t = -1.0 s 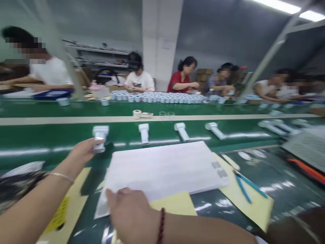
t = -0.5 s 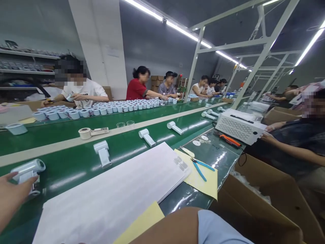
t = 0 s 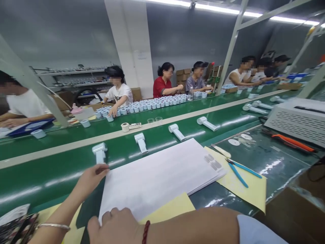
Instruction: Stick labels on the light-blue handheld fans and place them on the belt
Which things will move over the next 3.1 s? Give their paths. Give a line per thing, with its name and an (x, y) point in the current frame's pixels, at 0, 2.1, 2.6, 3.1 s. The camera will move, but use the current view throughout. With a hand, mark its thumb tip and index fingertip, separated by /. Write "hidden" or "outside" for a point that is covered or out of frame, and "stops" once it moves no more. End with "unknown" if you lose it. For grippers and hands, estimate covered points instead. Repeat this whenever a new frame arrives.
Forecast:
translucent white cover sheet: (157, 178) (175, 176) (193, 176) (224, 164)
left hand: (111, 170)/(110, 170) (145, 164)/(140, 175) (160, 143)/(162, 151) (189, 125)/(195, 128)

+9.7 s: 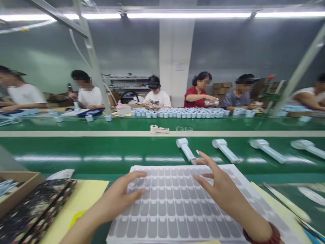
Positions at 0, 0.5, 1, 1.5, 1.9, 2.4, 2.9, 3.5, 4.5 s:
small round white sticker: (198, 152) (192, 175) (189, 176) (186, 178) stops
left hand: (141, 189)/(145, 177) (153, 208)/(161, 196) (157, 207)/(161, 194) (156, 208)/(161, 192) stops
right hand: (195, 173)/(197, 154) (193, 189)/(190, 178) unknown

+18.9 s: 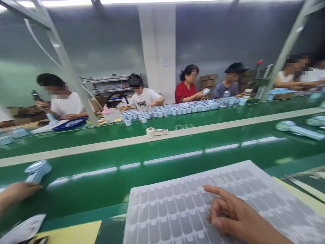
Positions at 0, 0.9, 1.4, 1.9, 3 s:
small grey label: hidden (210, 227) outside hidden hidden
small round white sticker: (201, 188) (202, 182) (221, 207) outside outside
right hand: (211, 219)/(200, 190) outside/(194, 182) outside/(218, 207) unknown

